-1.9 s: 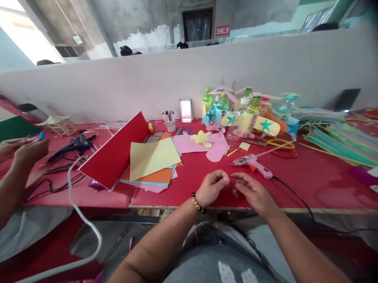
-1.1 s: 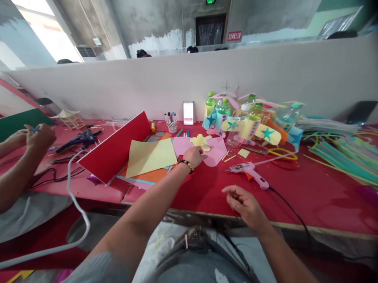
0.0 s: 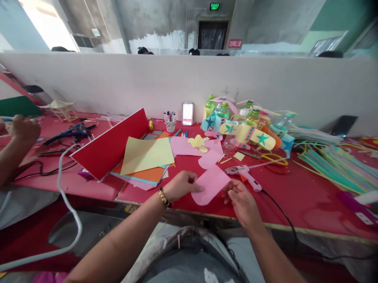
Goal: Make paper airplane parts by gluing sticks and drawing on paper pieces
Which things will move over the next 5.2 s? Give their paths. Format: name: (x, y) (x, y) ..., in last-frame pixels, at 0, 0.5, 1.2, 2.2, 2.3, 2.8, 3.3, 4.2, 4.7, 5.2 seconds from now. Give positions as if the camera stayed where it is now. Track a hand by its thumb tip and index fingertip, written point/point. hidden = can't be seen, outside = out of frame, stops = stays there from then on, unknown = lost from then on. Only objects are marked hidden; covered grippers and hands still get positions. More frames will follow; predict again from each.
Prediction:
pink rounded paper piece: (210, 185) (213, 196) (220, 191) (208, 185) stops
short pale yellow stick: (226, 160) (226, 160) (225, 161) (223, 191) stops
left hand: (207, 188)/(194, 188) (208, 162)/(200, 170) (221, 200)/(227, 194) (216, 194)/(219, 198) (216, 196)/(219, 199) (217, 200)/(218, 201) (218, 198)/(220, 200) (219, 196)/(221, 198) (219, 197)/(224, 198) (218, 198)/(227, 195)
right hand: (228, 189)/(227, 184) (223, 186)/(224, 187) (231, 158)/(229, 161) (226, 184)/(224, 192) (226, 183)/(223, 190) (222, 202)/(226, 184) (226, 200)/(226, 182) (225, 200)/(225, 181) (233, 205)/(228, 198) (232, 210)/(223, 198)

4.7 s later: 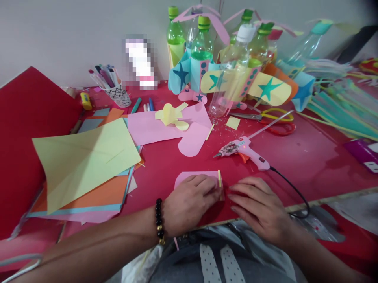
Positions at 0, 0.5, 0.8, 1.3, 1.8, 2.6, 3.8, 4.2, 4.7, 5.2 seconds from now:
pink hot glue gun: (244, 148) (244, 148) (244, 148) (244, 148) (244, 148) (244, 148) (248, 150) (262, 157) (279, 196) (267, 190)
left hand: (216, 202)/(223, 196) (215, 202)/(227, 192) (214, 201)/(226, 193) (215, 200)/(225, 193) (211, 200)/(223, 192) (209, 200)/(223, 194) (213, 202)/(223, 195) (214, 203)/(224, 195) stops
right hand: (237, 205)/(229, 198) (237, 213)/(222, 201) (236, 215)/(223, 201) (236, 213)/(223, 202) (271, 220)/(255, 216) (307, 232)/(294, 221) (252, 162)/(250, 162) (253, 173)/(243, 169) (269, 212)/(258, 202) (263, 210)/(259, 204)

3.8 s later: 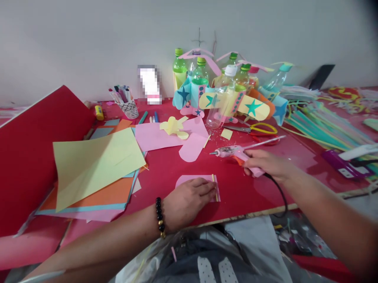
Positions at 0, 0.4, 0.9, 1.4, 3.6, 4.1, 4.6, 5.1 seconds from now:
pink hot glue gun: (238, 155) (247, 158) (264, 192) (255, 189) (248, 180) (250, 185) (253, 190) (257, 198)
right hand: (242, 165)/(241, 166) (242, 173)/(234, 170) (257, 209)/(249, 201) (253, 207)/(250, 203) (246, 198)/(249, 197) unknown

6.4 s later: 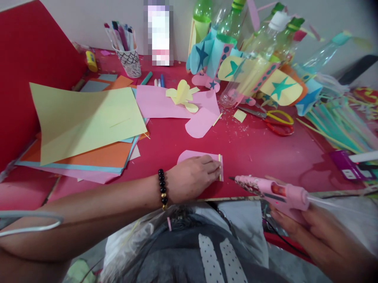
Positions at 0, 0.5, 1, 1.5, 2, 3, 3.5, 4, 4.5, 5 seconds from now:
pink hot glue gun: (282, 194) (270, 193) (275, 189) (289, 144) (265, 121) (259, 125) stops
right hand: (273, 216)/(257, 189) (266, 216)/(255, 188) (269, 210)/(261, 196) (277, 157)/(286, 162) (260, 126)/(260, 133) (231, 151)/(218, 154) (232, 152)/(219, 156) (232, 153)/(219, 156) (231, 154)/(219, 157) (223, 177)/(222, 155)

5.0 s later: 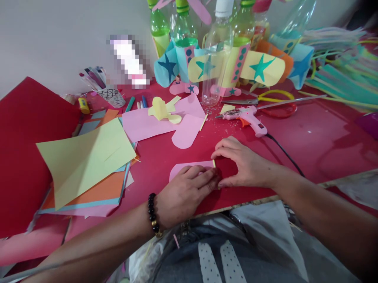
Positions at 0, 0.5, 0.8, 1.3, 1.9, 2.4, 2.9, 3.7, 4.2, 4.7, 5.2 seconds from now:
pink rounded paper piece: (194, 171) (194, 171) (194, 171) (194, 171) (194, 171) (194, 171) (194, 171) (194, 171) (194, 171) (194, 171) (199, 177)
left hand: (208, 194)/(219, 182) (209, 193)/(220, 182) (209, 194)/(220, 182) (209, 193)/(221, 182) (209, 193)/(221, 181) (209, 192)/(221, 179) (209, 189)/(221, 178) (208, 189)/(220, 177) (208, 191)/(219, 180) (208, 186)/(218, 178) (200, 177)/(195, 163)
right hand: (217, 186)/(213, 161) (218, 187)/(213, 163) (218, 185)/(212, 164) (218, 185)/(212, 164) (218, 186)/(213, 164) (217, 184)/(215, 166) (216, 184)/(215, 167) (218, 181)/(215, 166) (217, 189)/(211, 167) (220, 169)/(214, 161) (223, 156)/(214, 159)

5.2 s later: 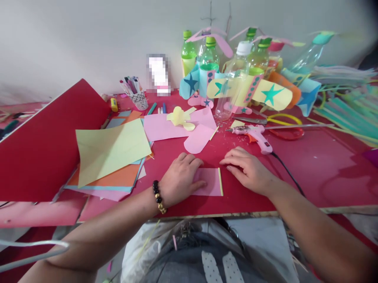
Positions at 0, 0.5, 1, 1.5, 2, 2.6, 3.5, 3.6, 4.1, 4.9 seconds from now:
pink rounded paper piece: (204, 182) (203, 182) (202, 185) (160, 161) (147, 152) stops
pink rounded paper piece: (198, 139) (198, 139) (198, 139) (198, 139) (198, 139) (192, 156) (201, 168) stops
short pale yellow stick: (220, 182) (219, 179) (218, 179) (181, 158) (164, 151) stops
short pale yellow stick: (214, 134) (214, 134) (214, 134) (214, 134) (214, 134) (214, 134) (213, 134) (215, 132) (209, 137) (204, 167)
pink hot glue gun: (255, 134) (255, 134) (255, 134) (255, 134) (255, 134) (255, 134) (255, 134) (255, 134) (255, 133) (253, 125)
left hand: (205, 181)/(202, 167) (204, 182)/(202, 170) (204, 185)/(204, 172) (165, 159)/(168, 149) (176, 135)/(175, 130) (189, 173)/(192, 170) (207, 140)/(204, 142) (212, 136)/(207, 136) (203, 141)/(202, 143) (200, 171)/(204, 177)
right hand: (229, 165)/(220, 166) (233, 160)/(226, 161) (235, 157)/(228, 157) (234, 154)/(230, 152) (232, 154)/(233, 158) (232, 155)/(221, 150) (230, 140)/(227, 144) (236, 137)/(234, 141) (250, 143)/(260, 142) (255, 142)/(249, 138)

